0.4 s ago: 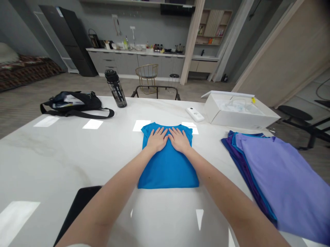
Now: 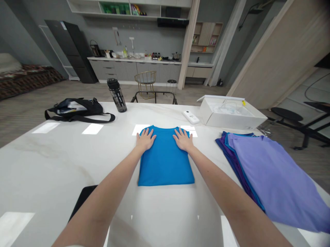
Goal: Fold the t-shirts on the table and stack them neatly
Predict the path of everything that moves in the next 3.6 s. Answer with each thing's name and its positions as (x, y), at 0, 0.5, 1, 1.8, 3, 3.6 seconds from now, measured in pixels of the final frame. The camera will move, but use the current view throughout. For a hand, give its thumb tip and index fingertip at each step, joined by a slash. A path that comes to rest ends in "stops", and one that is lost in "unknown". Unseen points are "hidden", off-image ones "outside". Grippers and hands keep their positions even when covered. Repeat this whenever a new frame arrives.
blue t-shirt: (166, 156) (166, 156) (165, 156) (165, 158) hidden (300, 187)
left hand: (155, 135)/(153, 129) (166, 144)/(167, 136) (167, 196)/(168, 176) (152, 133)/(147, 130) unknown
right hand: (173, 134)/(175, 129) (169, 143)/(170, 136) (176, 198)/(173, 178) (176, 135)/(183, 131) unknown

